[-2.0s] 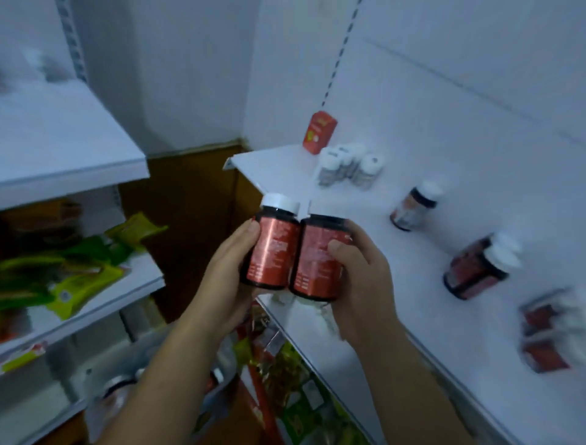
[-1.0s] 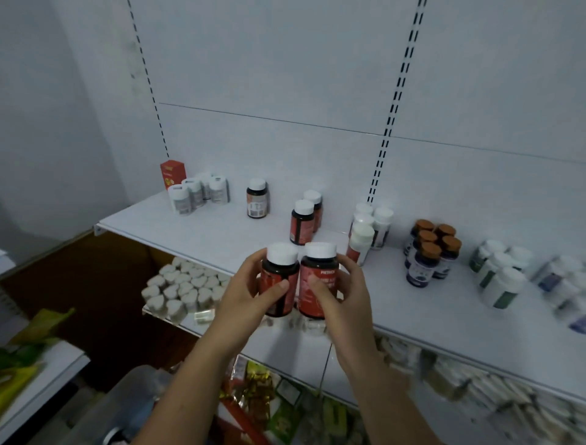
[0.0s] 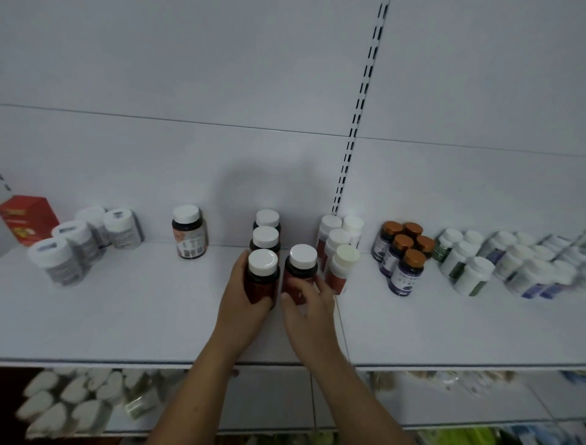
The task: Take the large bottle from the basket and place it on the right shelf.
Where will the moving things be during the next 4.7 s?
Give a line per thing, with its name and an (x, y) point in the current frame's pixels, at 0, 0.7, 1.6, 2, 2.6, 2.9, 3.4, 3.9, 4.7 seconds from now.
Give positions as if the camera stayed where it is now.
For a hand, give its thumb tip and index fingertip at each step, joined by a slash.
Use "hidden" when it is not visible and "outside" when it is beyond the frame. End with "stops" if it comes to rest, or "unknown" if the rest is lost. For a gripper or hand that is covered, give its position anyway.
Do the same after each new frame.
dark bottle with red label and white cap: (300, 273) (293, 237) stops
dark bottle with pink and white label: hidden hidden hidden hidden hidden hidden outside outside (158, 296)
dark bottle with pink and white label: hidden hidden hidden outside outside outside outside outside (203, 290)
left hand: (267, 301)/(256, 251) (270, 290)/(261, 247) outside outside outside outside outside outside (179, 302)/(150, 270)
right hand: (283, 296)/(284, 280) (294, 247)/(291, 245) outside outside outside outside outside outside (189, 303)/(203, 272)

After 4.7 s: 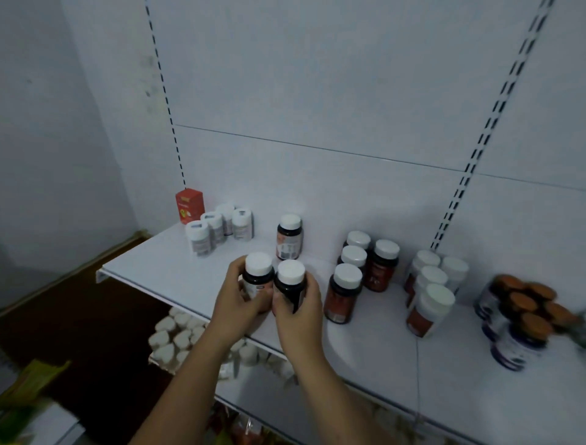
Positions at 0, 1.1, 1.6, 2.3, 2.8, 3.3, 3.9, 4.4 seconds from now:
dark bottle with pink and white label: (257, 280) (270, 270) stops
dark bottle with pink and white label: (290, 286) (284, 243) stops
dark bottle with pink and white label: hidden hidden hidden hidden outside outside outside (34, 409)
white jar with printed label: outside outside outside outside outside outside outside (105, 346)
left hand: (270, 291)/(256, 259) (260, 235)/(282, 236) (258, 235)/(280, 235) (129, 288)/(109, 252) outside outside outside (85, 412)/(66, 354)
right hand: (277, 295)/(294, 272) (283, 267)/(286, 247) (282, 271)/(280, 250) (127, 282)/(140, 234) outside outside outside (114, 366)/(128, 327)

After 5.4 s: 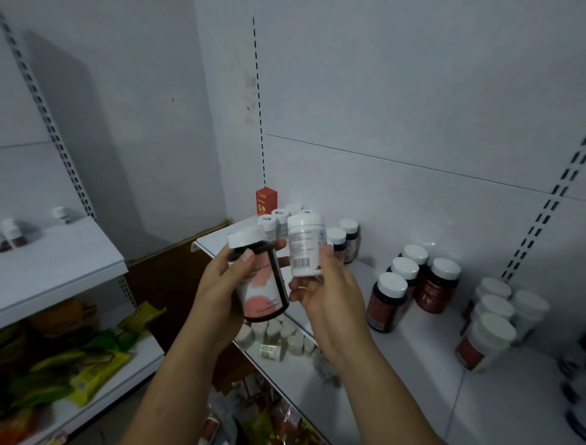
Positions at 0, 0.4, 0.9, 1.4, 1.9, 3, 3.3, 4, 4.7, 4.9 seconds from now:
dark bottle with pink and white label: (257, 274) (292, 287) (249, 284) (208, 233) (211, 232) (218, 226) (244, 228) (341, 310) (343, 326) (324, 303)
white jar with printed label: (307, 244) (314, 245) (275, 264) (280, 236) (299, 233) (294, 229) stops
left hand: (260, 250)/(263, 238) (272, 265)/(270, 246) (243, 280)/(248, 261) (230, 238)/(232, 225) (237, 240)/(235, 226) (243, 228)/(245, 216) (262, 229)/(267, 214) (345, 309)/(354, 282) (324, 331)/(331, 296) (311, 314)/(321, 285)
right hand: (319, 249)/(301, 248) (317, 272)/(319, 237) (269, 287)/(282, 257) (271, 248)/(285, 237) (288, 242)/(299, 240) (271, 234)/(262, 228) (261, 249)/(276, 226) (337, 325)/(361, 296) (331, 336)/(355, 307) (313, 317)/(342, 289)

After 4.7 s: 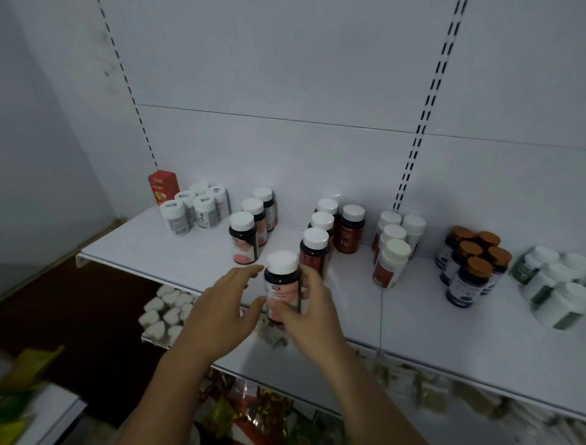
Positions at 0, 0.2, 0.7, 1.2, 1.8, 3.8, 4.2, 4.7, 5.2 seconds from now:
dark bottle with pink and white label: (283, 287) (263, 275) (276, 253) (287, 223) (285, 212) hidden hidden (285, 213) (285, 213)
slim white bottle with red label: hidden hidden hidden hidden hidden outside (103, 428) (169, 343) (374, 355)
dark bottle with red label and white cap: hidden hidden hidden hidden hidden outside (128, 444) (248, 331) (401, 348)
left hand: (264, 300)/(263, 264) (248, 289)/(251, 258) (253, 278)/(267, 254) (223, 276)/(231, 252) (203, 285)/(203, 258) outside (110, 438)/(108, 429) (171, 315)/(171, 301) (353, 323)/(338, 301)
right hand: (272, 301)/(288, 268) (250, 290)/(272, 255) (259, 272)/(282, 247) (266, 229)/(284, 220) (271, 223)/(273, 218) outside outside/(126, 424) (240, 327)/(264, 286) (391, 332)/(401, 299)

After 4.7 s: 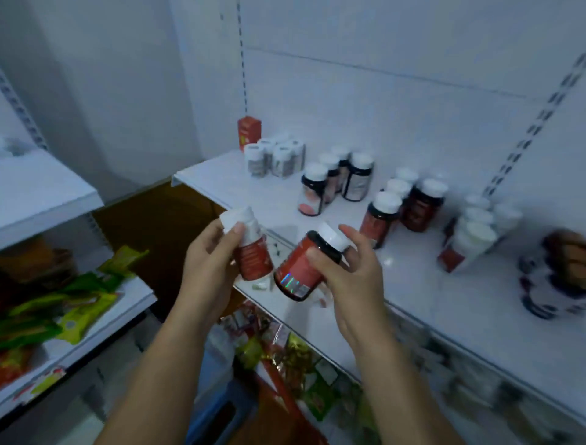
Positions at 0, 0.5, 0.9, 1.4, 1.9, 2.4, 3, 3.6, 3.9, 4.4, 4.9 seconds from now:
slim white bottle with red label: (247, 244) (441, 309) (514, 293) (539, 277) (532, 283) (519, 277) (519, 250) (518, 243) (515, 244) (512, 244) (510, 244)
dark bottle with red label and white cap: (309, 263) (431, 309) (513, 318) (498, 322) (435, 292) (425, 261) (425, 241) (424, 228) (424, 223) (425, 221) (418, 219)
left hand: (249, 227)/(248, 220) (421, 281)/(408, 258) (507, 291)/(504, 266) (505, 290)/(503, 261) (456, 315)/(456, 258) (441, 285)/(447, 237) (443, 264)/(444, 217) (434, 249)/(440, 244) (432, 241)/(442, 247) (440, 235)/(447, 229) (441, 238)/(444, 233)
right hand: (304, 256)/(333, 229) (460, 303)/(481, 275) (543, 309)/(578, 283) (511, 317)/(546, 292) (521, 290)/(510, 284) (480, 299)/(490, 265) (487, 274)/(485, 259) (496, 266)/(483, 263) (496, 266)/(483, 276) (496, 268)/(483, 278) (494, 267)/(478, 267)

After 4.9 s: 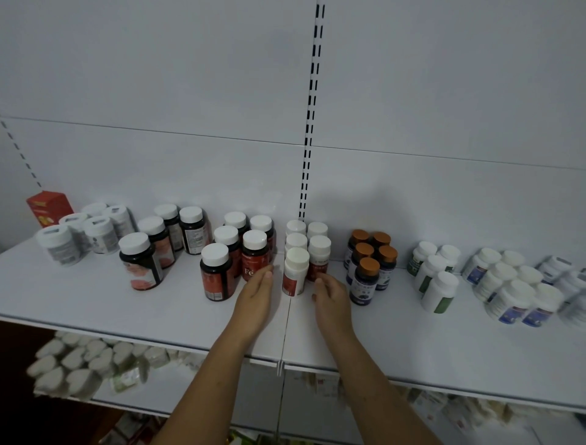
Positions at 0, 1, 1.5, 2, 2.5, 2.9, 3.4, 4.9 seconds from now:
slim white bottle with red label: (318, 258) (318, 259) (319, 259) (325, 272) hidden hidden hidden hidden
left hand: (267, 272)/(273, 263) (307, 288)/(295, 249) (306, 286)/(291, 249) (182, 312)/(154, 265) outside outside outside outside
right hand: (315, 280)/(309, 282) (320, 284)/(319, 263) (316, 283)/(318, 264) (226, 295)/(232, 244) outside outside outside outside

